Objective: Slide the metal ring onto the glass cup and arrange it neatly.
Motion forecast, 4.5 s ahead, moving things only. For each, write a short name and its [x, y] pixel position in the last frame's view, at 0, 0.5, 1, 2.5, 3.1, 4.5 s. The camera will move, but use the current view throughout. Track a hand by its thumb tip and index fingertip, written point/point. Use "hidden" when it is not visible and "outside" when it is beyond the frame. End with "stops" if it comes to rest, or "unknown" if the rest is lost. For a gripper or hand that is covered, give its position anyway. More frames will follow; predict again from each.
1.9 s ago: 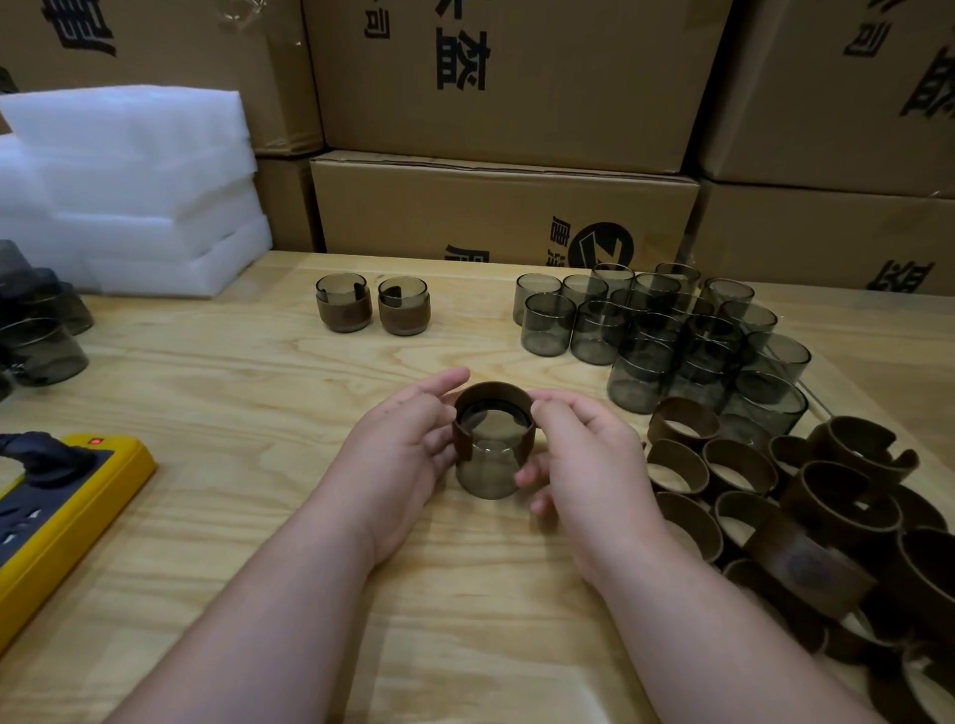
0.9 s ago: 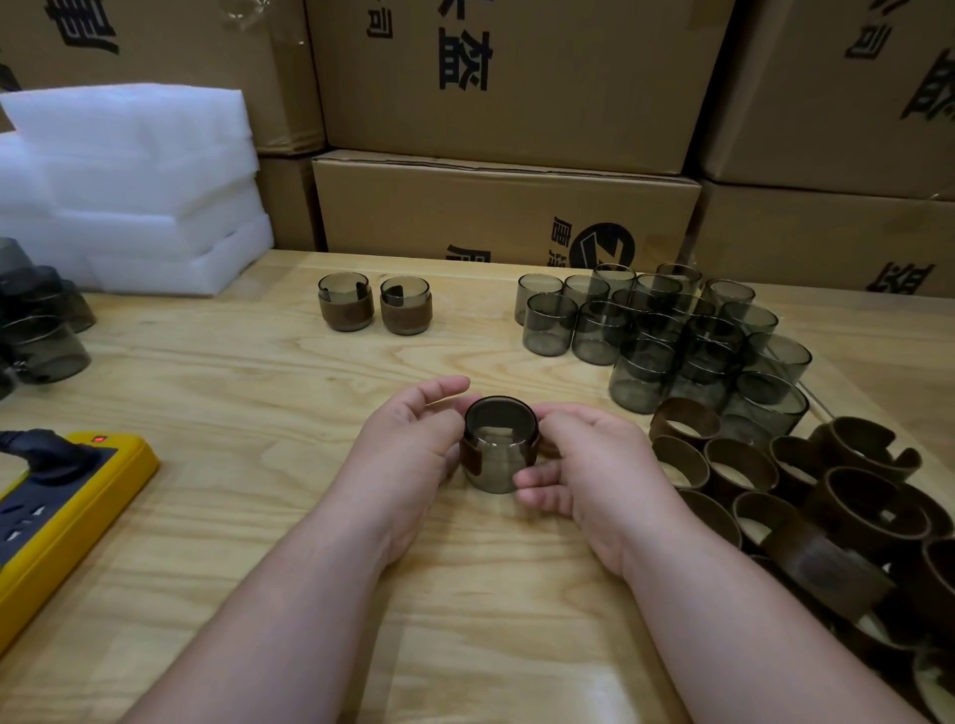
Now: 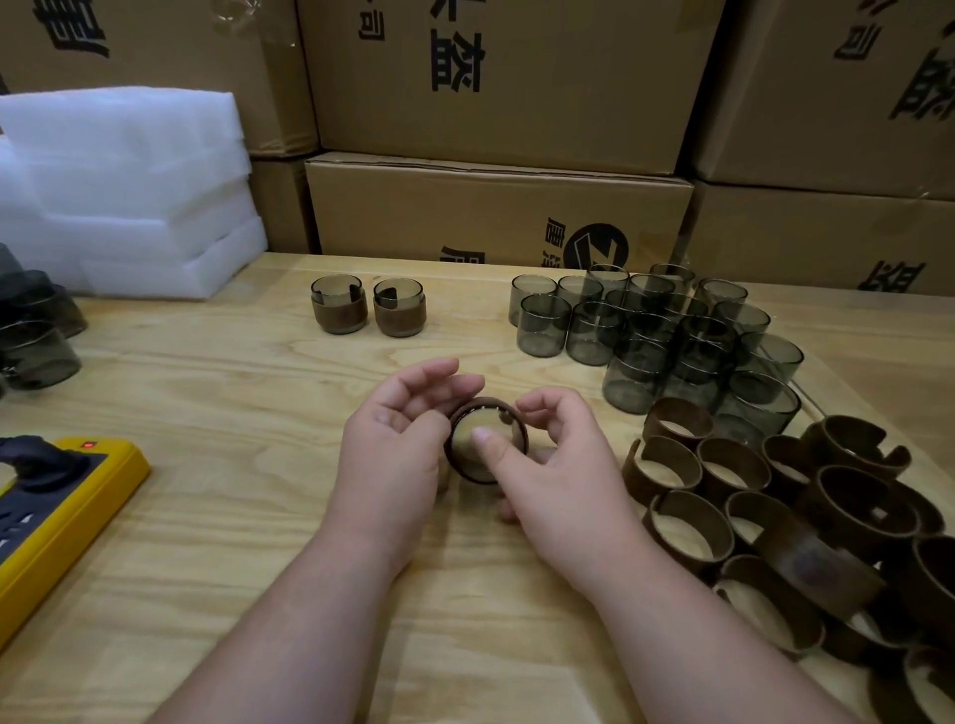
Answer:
smoky glass cup: [486, 442] [497, 419] [503, 420] [463, 340] [446, 305] [446, 305]
brown split ring: [486, 439] [500, 400] [506, 400] [463, 349] [447, 314] [447, 314]
smoky glass cup: [633, 376] [633, 376] [633, 376] [633, 376] [633, 376] [504, 422]
left hand: [434, 432]/[454, 374] [479, 412]/[476, 373] [485, 414]/[479, 377] [430, 399]/[427, 368] [440, 400]/[437, 374] [498, 448]/[494, 365]
right hand: [471, 431]/[512, 401] [489, 429]/[519, 383] [498, 427]/[519, 380] [469, 343]/[462, 336] [471, 327]/[475, 294] [516, 452]/[536, 380]

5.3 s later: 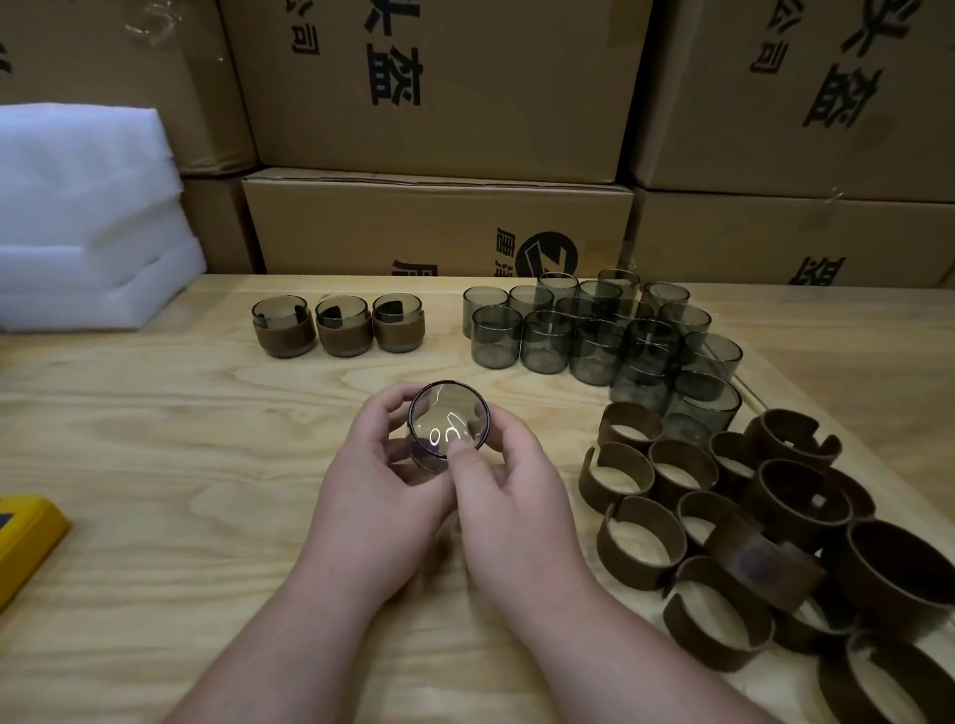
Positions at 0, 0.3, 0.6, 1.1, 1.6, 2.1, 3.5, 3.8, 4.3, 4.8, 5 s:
smoky glass cup: [448, 424] [448, 424] [453, 428] [485, 451] [476, 441] [449, 423] [482, 472] [489, 472] [467, 466] [393, 421] [386, 410]
left hand: [476, 478]/[439, 390] [480, 479]/[444, 382] [490, 483]/[453, 389] [474, 506]/[489, 406] [511, 500]/[478, 398] [478, 468]/[451, 384] [498, 540]/[523, 428] [519, 545]/[493, 419] [493, 483]/[488, 416] [305, 383]/[433, 421] [310, 387]/[427, 395]
right hand: [452, 449]/[449, 410] [472, 451]/[454, 412] [488, 420]/[474, 422] [455, 417]/[480, 413] [508, 394]/[469, 414] [458, 433]/[435, 409] [507, 387]/[501, 454] [566, 384]/[515, 415] [534, 396]/[504, 437] [483, 440]/[491, 417] [474, 444]/[480, 436]

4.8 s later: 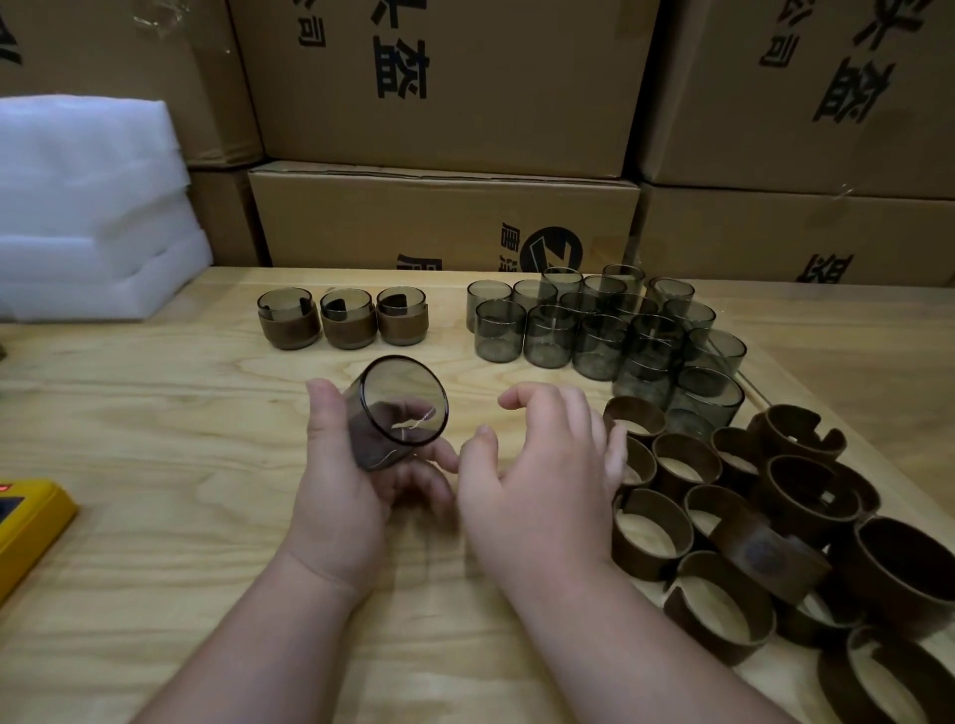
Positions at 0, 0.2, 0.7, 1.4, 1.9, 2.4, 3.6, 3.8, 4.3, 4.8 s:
smoky glass cup: [395, 411] [388, 400] [397, 390] [411, 404] [433, 423] [447, 451] [460, 459] stops
brown split ring: [633, 466] [605, 458] [557, 444] [509, 431] [513, 394] [481, 414] [453, 397] [439, 402] [455, 411] [442, 399]
left hand: [309, 372]/[435, 413] [314, 376]/[429, 387] [336, 358]/[411, 371] [422, 400]/[394, 350] [472, 444]/[413, 352] [487, 486]/[446, 353] [444, 423]/[423, 386] [438, 412]/[425, 373] [460, 436]/[438, 385] [458, 423]/[418, 363]
right hand: [485, 431]/[492, 409] [475, 436]/[481, 428] [482, 447]/[477, 416] [476, 451]/[489, 413] [515, 401]/[509, 409] [460, 424]/[475, 418] [490, 416]/[489, 358] [478, 444]/[469, 364] [465, 433]/[492, 359] [452, 431]/[474, 363]

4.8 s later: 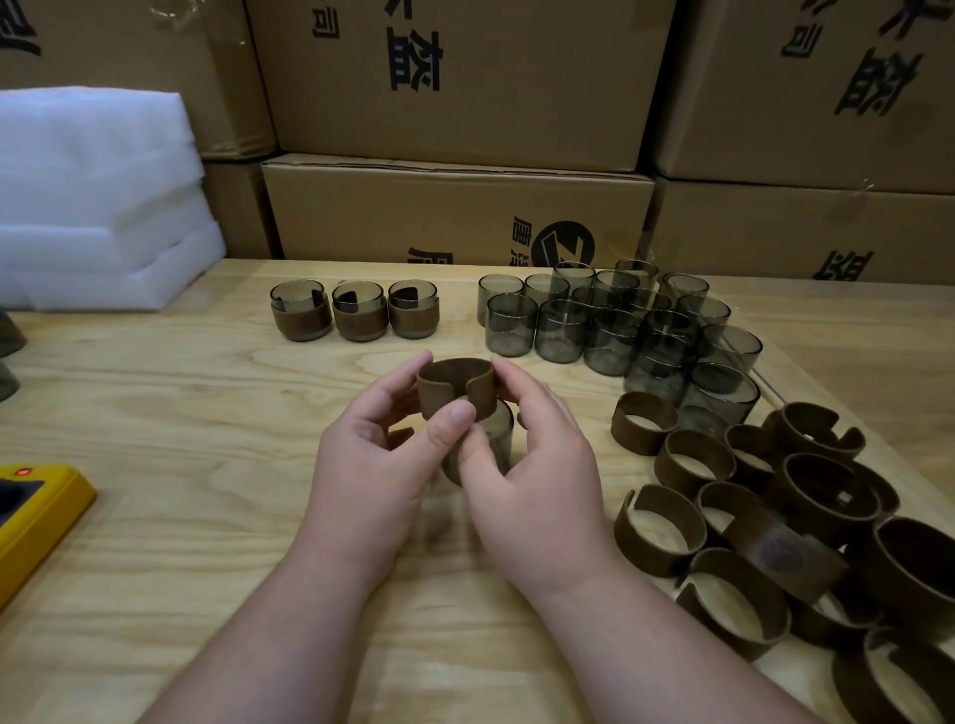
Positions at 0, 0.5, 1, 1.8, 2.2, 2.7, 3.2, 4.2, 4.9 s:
brown split ring: [457, 390] [452, 383] [446, 396] [475, 408] [472, 407] [479, 416] [466, 424] [471, 435] [473, 445]
left hand: [471, 415]/[431, 355] [459, 407]/[437, 361] [438, 414]/[432, 371] [455, 432]/[453, 378] [456, 425]/[452, 375] [467, 419]/[459, 379] [411, 400]/[427, 383] [430, 428]/[469, 402] [429, 427]/[463, 399]
right hand: [465, 423]/[487, 355] [471, 414]/[485, 353] [459, 431]/[473, 374] [488, 421]/[501, 393] [485, 397]/[498, 394] [514, 401]/[506, 426] [511, 404]/[506, 405] [507, 421]/[496, 412] [509, 407]/[490, 417]

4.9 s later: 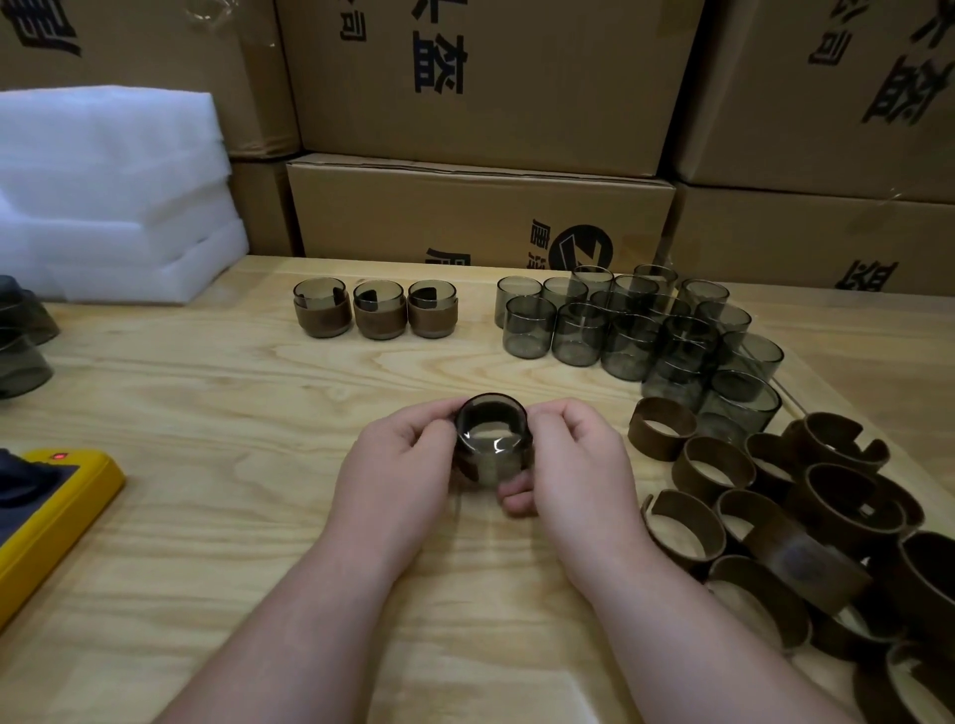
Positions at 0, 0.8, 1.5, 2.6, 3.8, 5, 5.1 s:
smoky glass cup: [491, 439] [498, 422] [413, 375] [331, 332] stops
brown split ring: [491, 445] [498, 437] [416, 390] [332, 341] stops
left hand: [450, 425]/[483, 399] [441, 418]/[461, 395] [364, 413]/[384, 387] [370, 412]/[391, 389] [454, 445]/[483, 421] stops
right hand: [528, 408]/[510, 418] [476, 448]/[483, 422] [386, 384]/[400, 373] [352, 399]/[311, 363] [499, 468]/[482, 459] [635, 326]/[673, 311] [652, 339]/[668, 353]

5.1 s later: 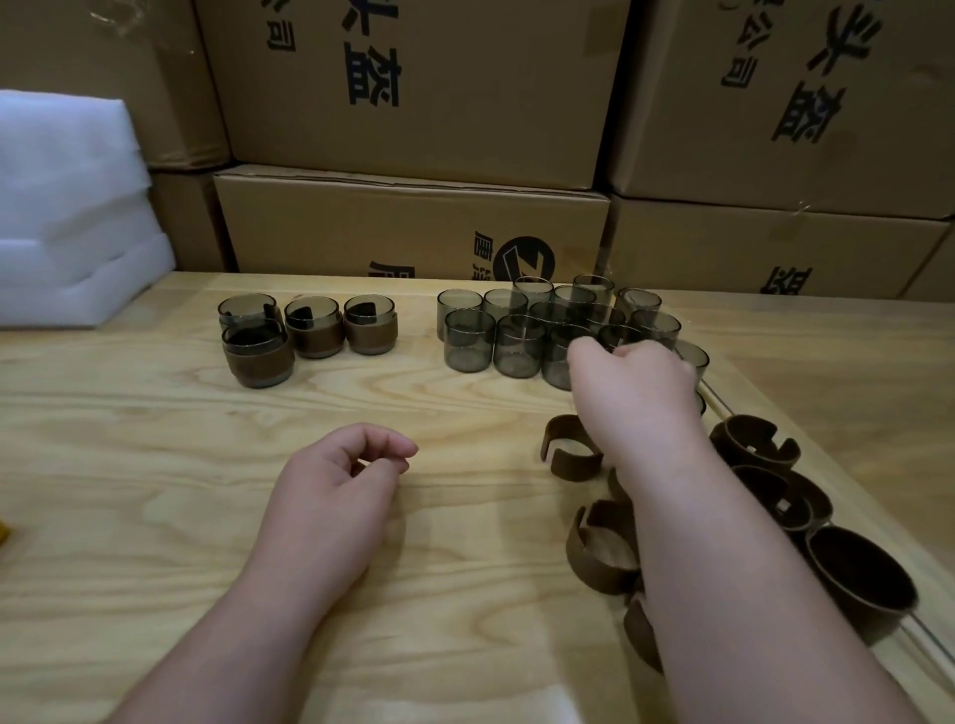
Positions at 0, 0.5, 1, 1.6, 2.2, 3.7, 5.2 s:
smoky glass cup: [698, 406] [687, 407] [583, 408] [439, 411] [386, 428] [367, 455] [380, 432]
left hand: [384, 466]/[413, 444] [384, 465]/[412, 444] [384, 463]/[412, 443] [439, 464]/[394, 381] [431, 459]/[384, 384] [304, 390]/[360, 380] [391, 423]/[373, 373]
right hand: [580, 350]/[599, 364] [570, 367]/[586, 400] [569, 356]/[592, 399] [461, 360]/[453, 374] [434, 415]/[403, 426] [399, 405]/[376, 431] [405, 412]/[409, 367]

